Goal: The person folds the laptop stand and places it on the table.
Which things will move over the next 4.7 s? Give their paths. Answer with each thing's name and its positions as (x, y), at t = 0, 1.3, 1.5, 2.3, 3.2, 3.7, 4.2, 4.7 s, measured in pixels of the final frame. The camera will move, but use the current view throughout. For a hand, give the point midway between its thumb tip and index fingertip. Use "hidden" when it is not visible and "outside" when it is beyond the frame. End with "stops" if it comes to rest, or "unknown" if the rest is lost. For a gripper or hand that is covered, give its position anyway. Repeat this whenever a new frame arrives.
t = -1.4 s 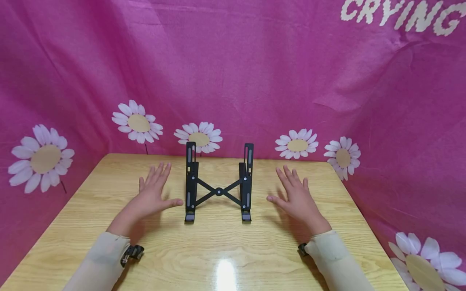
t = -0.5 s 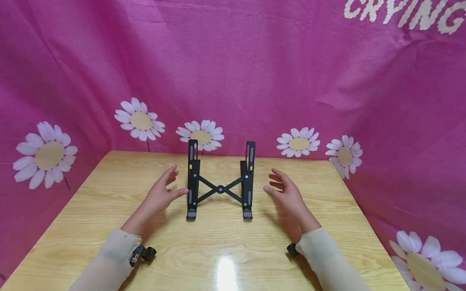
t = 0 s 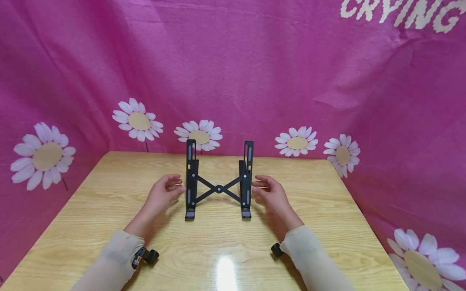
black folding laptop stand: (219, 188) (219, 185) (220, 183) (221, 181) (221, 179) stops
left hand: (188, 180) (196, 188) (198, 188) (201, 188) (206, 187) (207, 187) (211, 188) (214, 188)
right hand: (256, 180) (250, 185) (249, 185) (246, 185) (242, 185) (238, 185) (237, 185) (234, 184)

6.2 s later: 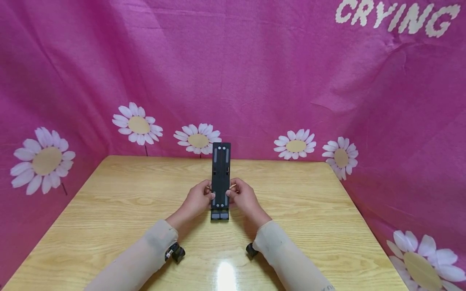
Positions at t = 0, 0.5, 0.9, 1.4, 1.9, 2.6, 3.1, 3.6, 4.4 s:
black folding laptop stand: (221, 179) (221, 180) (221, 180) (221, 180) (222, 180) (223, 180) (223, 181) (229, 182) (231, 182)
left hand: (219, 189) (219, 189) (220, 193) (220, 201) (218, 199) (218, 206) (218, 207) (217, 204) (221, 212)
right hand: (230, 187) (231, 187) (231, 187) (231, 188) (232, 190) (241, 159) (236, 148) (244, 150) (244, 150)

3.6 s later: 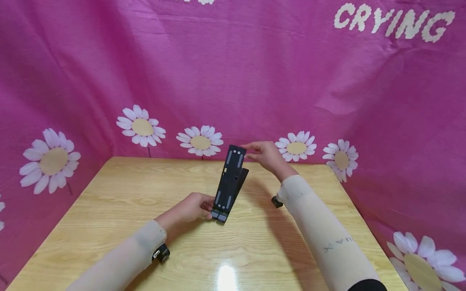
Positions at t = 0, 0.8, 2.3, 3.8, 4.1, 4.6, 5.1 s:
left hand: (218, 204) (223, 212) (221, 205) (208, 201) (206, 200) (205, 198) (215, 188)
right hand: (245, 152) (245, 151) (251, 155) (251, 160) stops

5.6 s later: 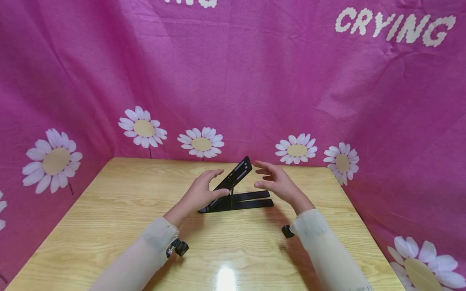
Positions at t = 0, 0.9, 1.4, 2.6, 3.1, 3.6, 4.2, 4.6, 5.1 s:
left hand: (230, 178) (249, 164) (252, 163) (253, 164) (252, 166) (251, 165) (251, 167) stops
right hand: (256, 171) (262, 185) (267, 191) (268, 196) (268, 199) (267, 203) (270, 206) stops

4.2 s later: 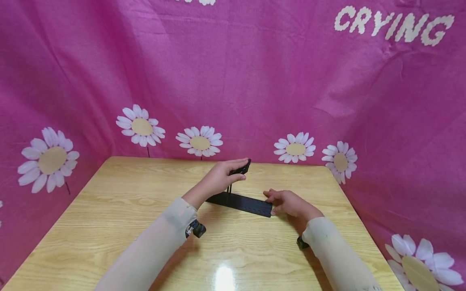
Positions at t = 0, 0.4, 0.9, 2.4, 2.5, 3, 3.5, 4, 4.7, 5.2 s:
left hand: (250, 166) (249, 168) (248, 169) (242, 170) (241, 170) (240, 169) (237, 170) (236, 170) (234, 170) (232, 169)
right hand: (268, 204) (269, 205) (270, 208) (263, 214) (263, 215) (262, 215) (259, 217) (256, 217) (252, 218) (246, 221)

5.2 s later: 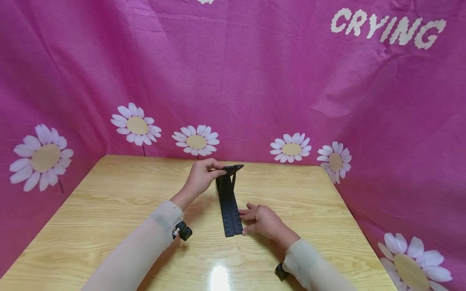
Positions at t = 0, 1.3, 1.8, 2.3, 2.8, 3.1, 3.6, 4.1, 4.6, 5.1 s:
left hand: (228, 168) (224, 168) (221, 177) (221, 180) (225, 184) (226, 184) (225, 190) (225, 192) (224, 186) (224, 185)
right hand: (242, 220) (237, 217) (238, 197) (238, 186) (234, 187) (234, 187) (235, 192) (235, 193) (234, 192) (233, 187)

